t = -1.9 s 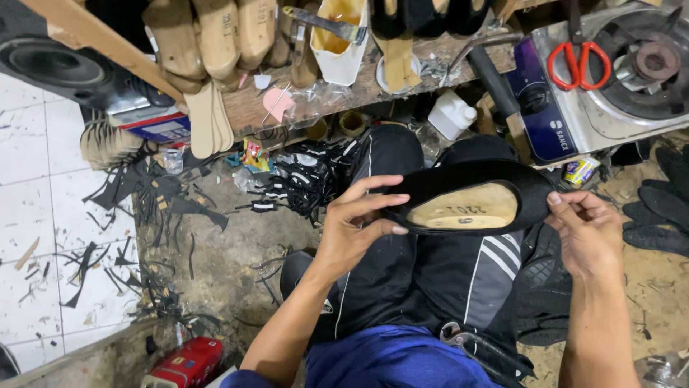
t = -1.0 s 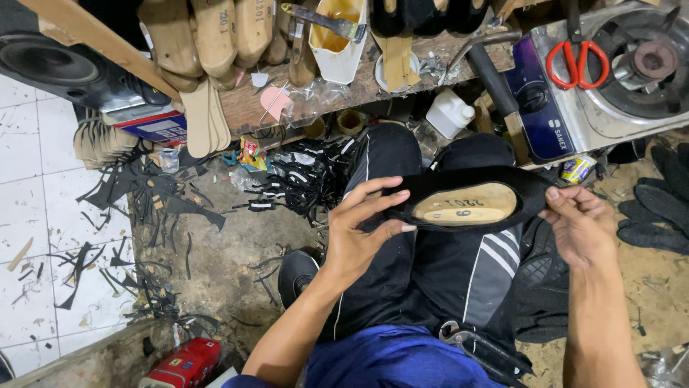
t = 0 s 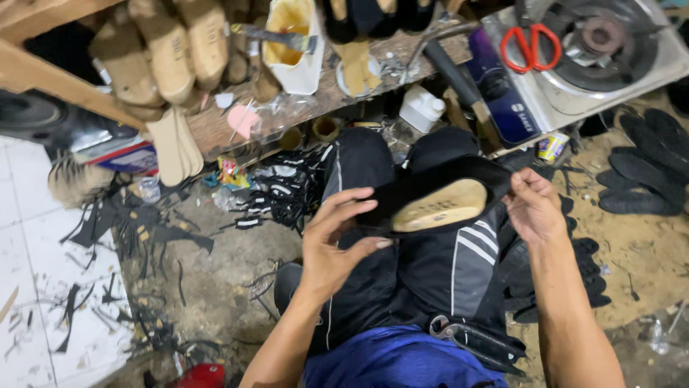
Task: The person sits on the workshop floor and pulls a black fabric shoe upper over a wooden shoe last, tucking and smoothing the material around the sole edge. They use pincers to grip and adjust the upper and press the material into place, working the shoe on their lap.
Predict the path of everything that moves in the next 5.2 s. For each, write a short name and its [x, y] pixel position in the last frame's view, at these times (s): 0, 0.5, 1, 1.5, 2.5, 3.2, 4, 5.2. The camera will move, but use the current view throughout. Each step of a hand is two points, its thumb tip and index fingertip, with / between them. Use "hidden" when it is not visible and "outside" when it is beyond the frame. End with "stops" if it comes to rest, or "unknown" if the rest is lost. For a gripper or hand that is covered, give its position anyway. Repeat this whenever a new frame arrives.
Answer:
wooden shoe last with black fabric upper: [435, 198] [433, 198] [414, 193] [402, 185] [423, 156] [432, 160] [440, 176] [413, 139]
metal pincers: [469, 338] [469, 338] [469, 338] [469, 338] [451, 312] [519, 219] [534, 217] [467, 158]
left hand: [382, 244]/[374, 204] [377, 239]/[369, 202] [381, 227]/[368, 205] [439, 231]/[479, 202] [424, 135]/[419, 94] [441, 152]/[436, 112] [459, 201]/[480, 161] [417, 115]/[420, 68]
right hand: [515, 175]/[515, 177] [518, 173]/[518, 176] [511, 191]/[516, 196] [487, 219]/[487, 231] [446, 319]/[448, 301] [495, 239]/[491, 228] [500, 236]/[516, 210] [448, 180]/[453, 167]

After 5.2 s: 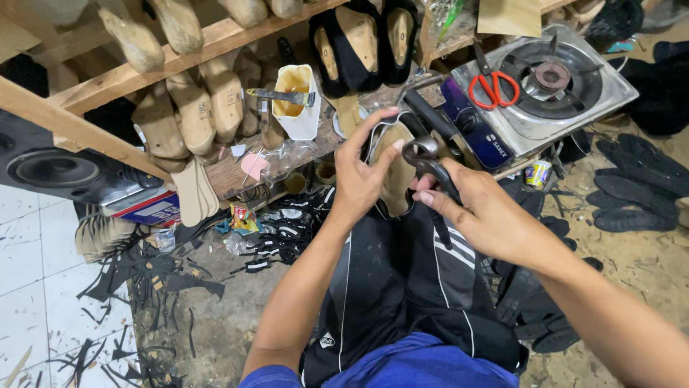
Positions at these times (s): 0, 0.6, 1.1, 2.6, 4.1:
wooden shoe last with black fabric upper: [394, 168] [405, 180] [398, 172] [414, 246] [394, 254]
metal pincers: [433, 175] [430, 175] [413, 179] [458, 210] [474, 345]
left hand: [395, 149]/[392, 112] [409, 170]/[412, 134] [395, 169]/[401, 130] [421, 208]/[423, 175] [375, 226]/[381, 197]
right hand: [424, 197]/[428, 187] [423, 195]/[442, 186] [408, 204]/[425, 193] [458, 235]/[456, 235] [483, 274]/[482, 255]

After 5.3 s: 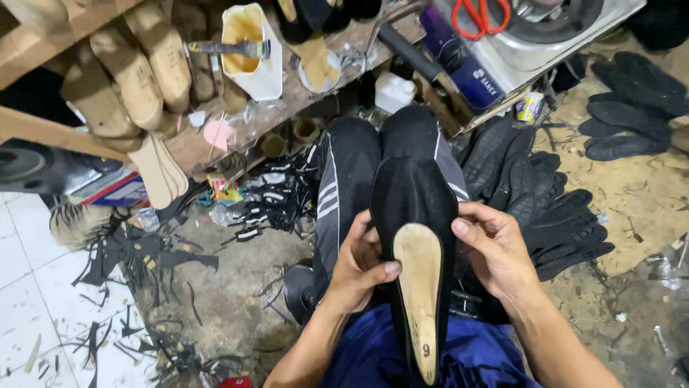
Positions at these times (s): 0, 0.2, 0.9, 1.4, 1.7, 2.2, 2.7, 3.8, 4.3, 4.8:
wooden shoe last with black fabric upper: [417, 259] [416, 272] [419, 286] [415, 275] [392, 235] [373, 145] [375, 149] [377, 150] [381, 150] [381, 145]
metal pincers: [465, 304] [465, 304] [465, 304] [465, 304] [465, 304] [410, 288] [447, 211] [428, 166] [434, 167] [466, 156]
left hand: [401, 269]/[387, 209] [396, 279]/[382, 223] [382, 245]/[384, 248] [373, 243]/[438, 238] [361, 234]/[366, 225] [421, 148]/[409, 139] [393, 156]/[403, 115] [394, 161]/[401, 126] [420, 143]/[416, 125] [414, 155]/[417, 113]
right hand: [456, 226]/[448, 210] [454, 237]/[456, 227] [457, 240]/[461, 240] [449, 234]/[445, 237] [436, 219]/[433, 194] [420, 314]/[424, 299] [424, 232]/[444, 227] [418, 180]/[428, 173] [432, 189]/[441, 179] [456, 164]/[450, 160]

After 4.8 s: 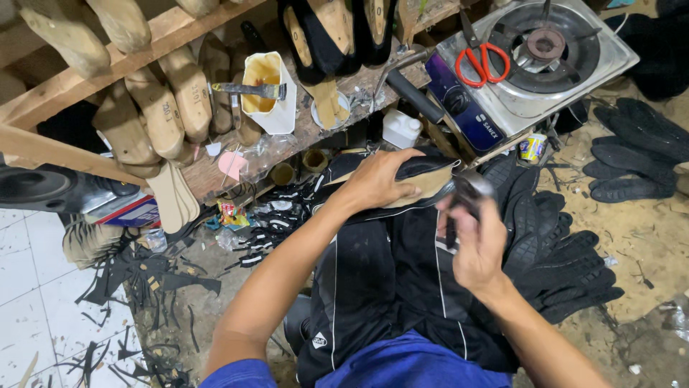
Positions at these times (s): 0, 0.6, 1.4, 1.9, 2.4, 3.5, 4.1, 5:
wooden shoe last with black fabric upper: [385, 183] [356, 149] [368, 200] [369, 187] [375, 182] [383, 182] [421, 222] [380, 193]
metal pincers: [463, 205] [456, 212] [380, 256] [359, 235] [358, 230] [359, 224] [402, 315] [402, 315]
left hand: [417, 194]/[421, 155] [357, 162]/[321, 130] [339, 245]/[330, 221] [326, 222]/[322, 197] [340, 205]/[339, 186] [346, 223]/[337, 188] [350, 244]/[364, 226] [370, 219]/[370, 190]
right hand: [455, 208]/[450, 203] [452, 201]/[441, 204] [374, 278]/[381, 272] [356, 246]/[367, 239] [357, 245]/[366, 234] [360, 245]/[369, 235] [454, 187]/[445, 179] [428, 216]/[423, 212]

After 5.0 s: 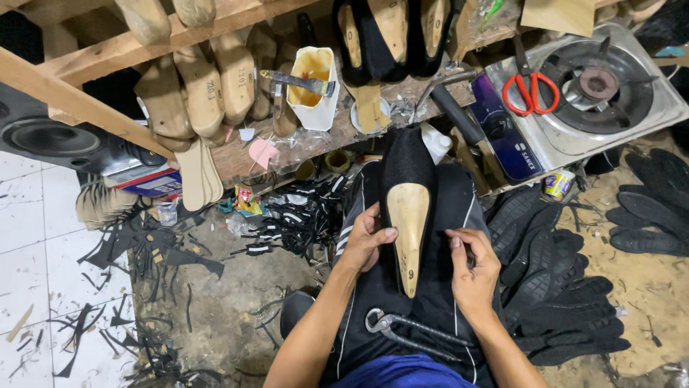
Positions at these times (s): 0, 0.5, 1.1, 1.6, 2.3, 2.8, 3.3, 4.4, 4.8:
wooden shoe last with black fabric upper: [408, 207] [402, 203] [426, 224] [396, 215] [460, 183] [451, 185] [443, 188] [446, 195] [442, 196]
metal pincers: [413, 333] [413, 333] [413, 333] [395, 322] [522, 202] [492, 169] [509, 208] [481, 208] [473, 205]
left hand: [394, 231]/[397, 202] [391, 228]/[386, 201] [382, 207]/[376, 180] [393, 187]/[387, 165] [458, 169]/[459, 139] [447, 185]/[451, 157] [454, 197]/[455, 156] [455, 205]/[467, 161] [453, 202]/[468, 158]
right hand: [456, 238]/[450, 234] [454, 239]/[450, 234] [468, 251]/[436, 240] [398, 322]/[395, 301] [490, 211]/[511, 197] [471, 180]/[487, 165] [491, 223]/[511, 221] [484, 233]/[490, 219] [487, 231]/[491, 215]

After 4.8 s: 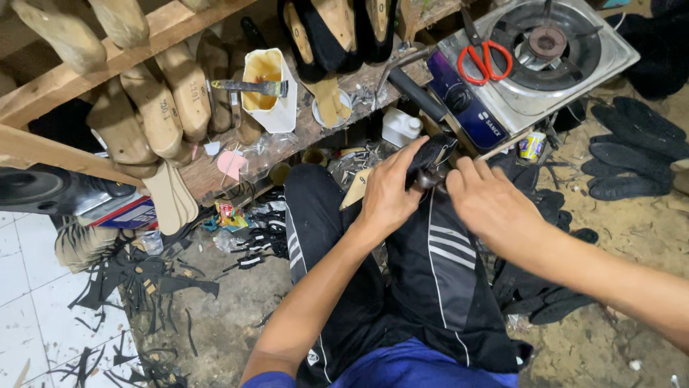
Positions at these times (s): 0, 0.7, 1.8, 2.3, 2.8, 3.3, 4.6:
wooden shoe last with black fabric upper: [409, 176] [408, 175] [407, 179] [406, 184] [407, 186] [411, 187] [398, 214]
metal pincers: [439, 180] [442, 176] [444, 173] [443, 175] [444, 175] [448, 177] [447, 350]
left hand: [421, 180]/[426, 134] [410, 171]/[413, 137] [415, 162]/[417, 139] [414, 160]/[419, 141] [418, 157]/[425, 142] [422, 157]/[432, 142] [394, 155]/[411, 152]
right hand: [457, 203]/[458, 186] [470, 195]/[469, 183] [467, 197]/[463, 179] [458, 192]/[459, 180] [460, 197]/[462, 183] [443, 198]/[458, 186] [440, 277]/[432, 265]

